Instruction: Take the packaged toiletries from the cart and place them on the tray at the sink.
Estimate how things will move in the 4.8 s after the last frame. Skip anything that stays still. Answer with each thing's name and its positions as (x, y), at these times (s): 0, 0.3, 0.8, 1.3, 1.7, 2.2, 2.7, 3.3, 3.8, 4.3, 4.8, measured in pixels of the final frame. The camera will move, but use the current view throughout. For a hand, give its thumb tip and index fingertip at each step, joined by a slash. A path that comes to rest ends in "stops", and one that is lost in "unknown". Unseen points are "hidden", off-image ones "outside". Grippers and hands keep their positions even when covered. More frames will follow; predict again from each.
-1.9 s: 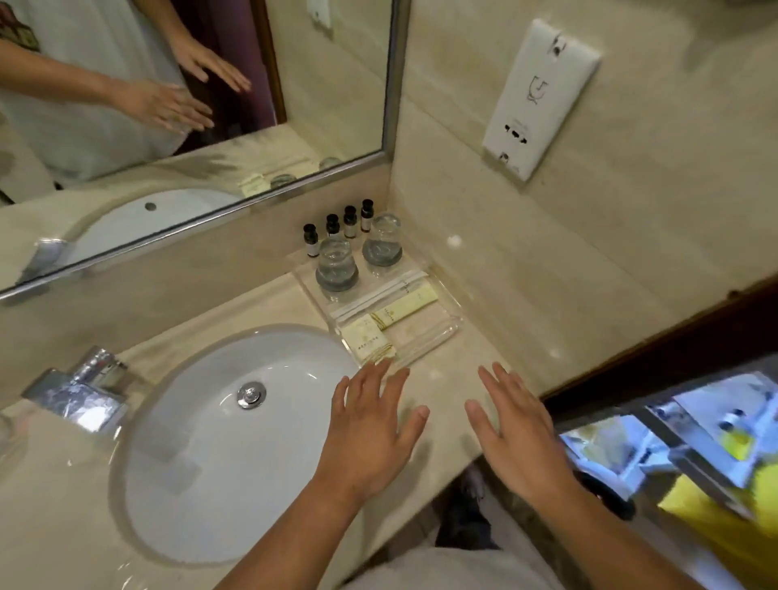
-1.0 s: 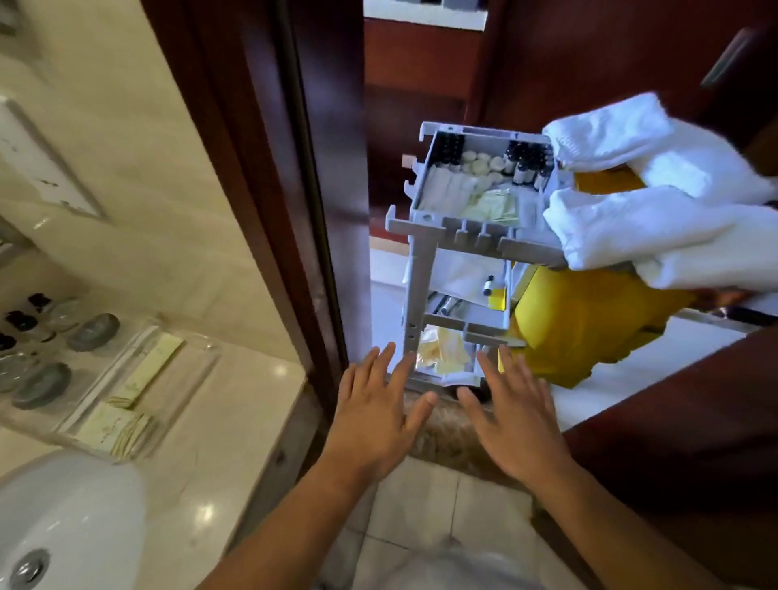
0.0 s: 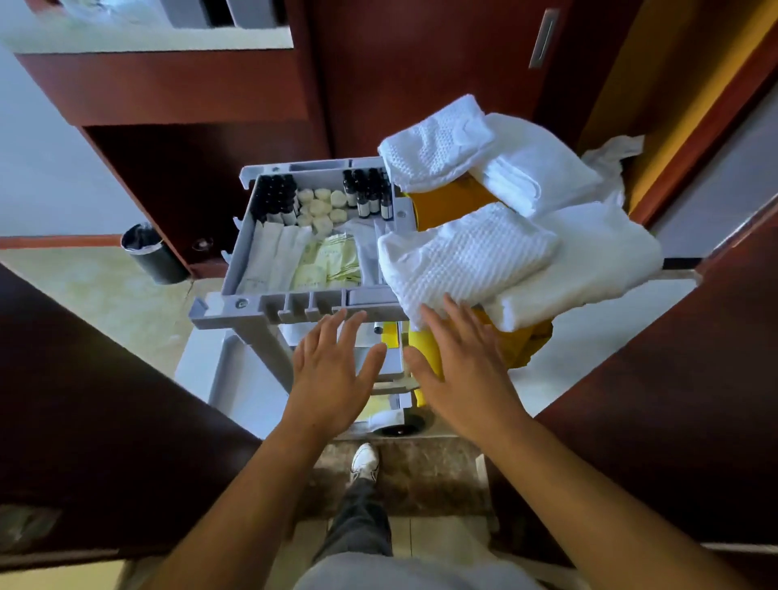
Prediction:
frosted razor kit packets: (367, 253) (367, 253) (367, 253) (373, 253) (371, 243) (363, 183) (392, 208) (491, 448) (421, 559) outside outside
left hand: (379, 340)/(362, 311) (368, 264)/(357, 246) (369, 231)/(352, 212) (376, 237)/(365, 211) (363, 225)/(359, 205) (351, 168)/(343, 147) (387, 195)/(378, 176) (461, 385)/(443, 335) (372, 512)/(369, 463) outside/(126, 582) outside
right hand: (407, 346)/(421, 301) (405, 242)/(414, 232) (396, 221)/(370, 212) (379, 229)/(377, 220) (366, 220)/(368, 214) (361, 162)/(377, 165) (365, 227)/(400, 197) (500, 457)/(479, 420) (445, 567)/(432, 497) outside/(223, 542) outside

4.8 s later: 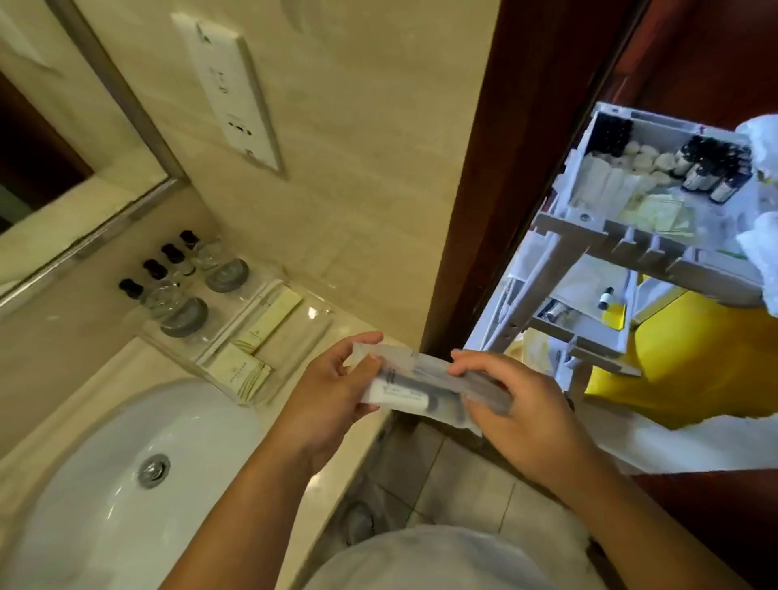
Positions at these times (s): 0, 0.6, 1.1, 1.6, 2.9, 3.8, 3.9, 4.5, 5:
frosted razor kit packets: (425, 387) (269, 406) (255, 405) (264, 352) (285, 320) (289, 317) (289, 318) (287, 318) (276, 327)
left hand: (380, 357)/(389, 334) (197, 365)/(237, 365) (209, 390)/(203, 364) (208, 317)/(196, 315) (266, 323)/(258, 311) (277, 336)/(272, 309) (278, 338)/(274, 310) (285, 334)/(274, 304) (261, 364)/(244, 340)
right hand: (465, 402)/(446, 373) (296, 432)/(277, 402) (243, 378)/(241, 342) (238, 333)/(226, 317) (292, 340)/(286, 309) (289, 342)/(292, 306) (290, 341)/(293, 306) (295, 351)/(296, 309) (300, 339)/(308, 300)

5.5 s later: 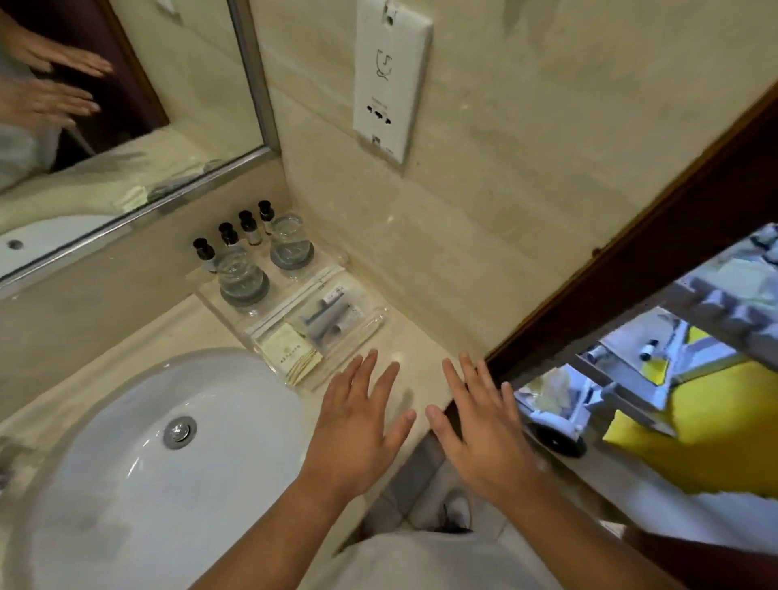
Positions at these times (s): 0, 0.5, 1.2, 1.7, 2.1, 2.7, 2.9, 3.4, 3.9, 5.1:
small frosted vanity kit packets with nail files: hidden hidden (764, 271) (764, 271) (764, 271) (764, 271) (767, 272) (775, 272) outside outside
left hand: (412, 407)/(396, 360) (591, 460)/(566, 406) outside outside outside outside/(759, 245) (777, 252)/(757, 245) (771, 254)/(768, 242) outside outside
right hand: (432, 406)/(445, 358) (637, 467)/(651, 415) outside outside outside (776, 275)/outside (775, 270)/outside (777, 267)/outside outside outside

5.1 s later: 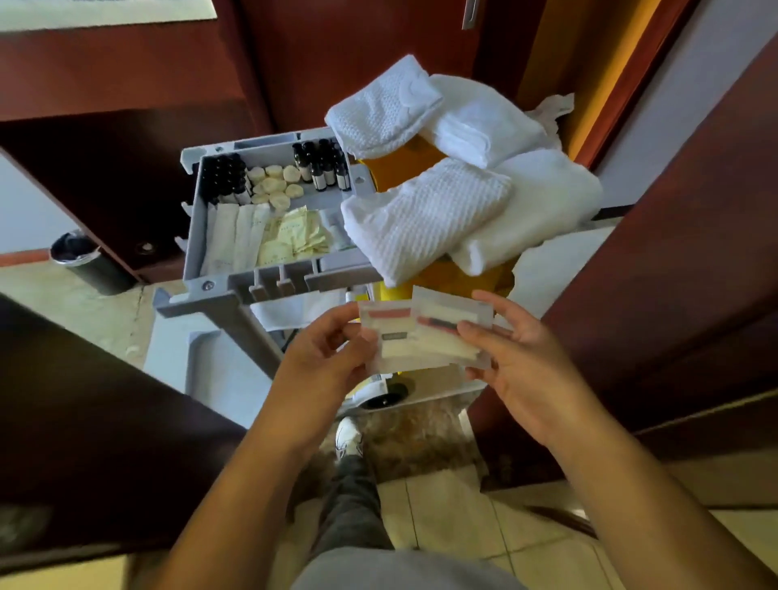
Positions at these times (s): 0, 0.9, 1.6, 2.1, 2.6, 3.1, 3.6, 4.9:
small frosted vanity kit packets with nail files: (423, 332) (234, 545) outside hidden outside outside outside outside
left hand: (368, 334)/(378, 313) (250, 587)/(241, 504) outside outside outside outside outside outside
right hand: (459, 328)/(471, 291) (275, 479)/(281, 422) outside outside outside outside outside outside

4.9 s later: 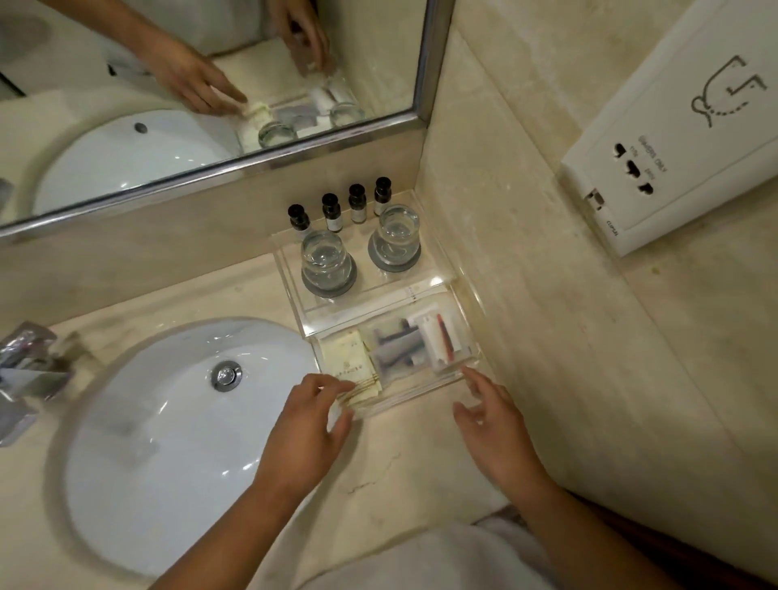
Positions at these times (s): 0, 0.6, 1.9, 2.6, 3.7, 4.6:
clear acrylic drawer tray: (395, 353) (395, 353) (389, 335) (389, 331) stops
left hand: (349, 413)/(352, 387) (361, 446)/(353, 404) (356, 405)/(352, 377) (361, 377)/(341, 347) (431, 346)/(433, 306) (344, 403)/(353, 353)
right hand: (456, 404)/(458, 367) (433, 387)/(446, 334) (410, 342)/(430, 311) (412, 351)/(431, 310) (439, 361)/(428, 317) (423, 350)/(437, 305)

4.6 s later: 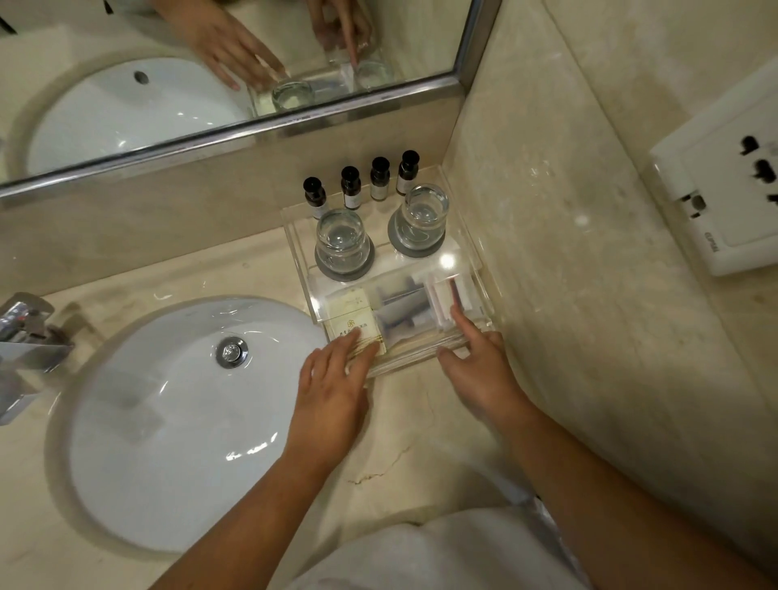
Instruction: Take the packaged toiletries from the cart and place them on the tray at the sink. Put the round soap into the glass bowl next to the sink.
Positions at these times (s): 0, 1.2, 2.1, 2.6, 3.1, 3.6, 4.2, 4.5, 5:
clear acrylic drawer tray: (406, 314) (389, 272) (389, 272) (389, 272) (389, 272) hidden hidden hidden hidden
left hand: (355, 393)/(368, 343) (331, 327)/(299, 278) (431, 579)/(429, 476) outside outside outside outside outside outside
right hand: (441, 343)/(460, 296) (428, 317)/(430, 266) (481, 580)/(519, 480) outside outside outside outside outside outside

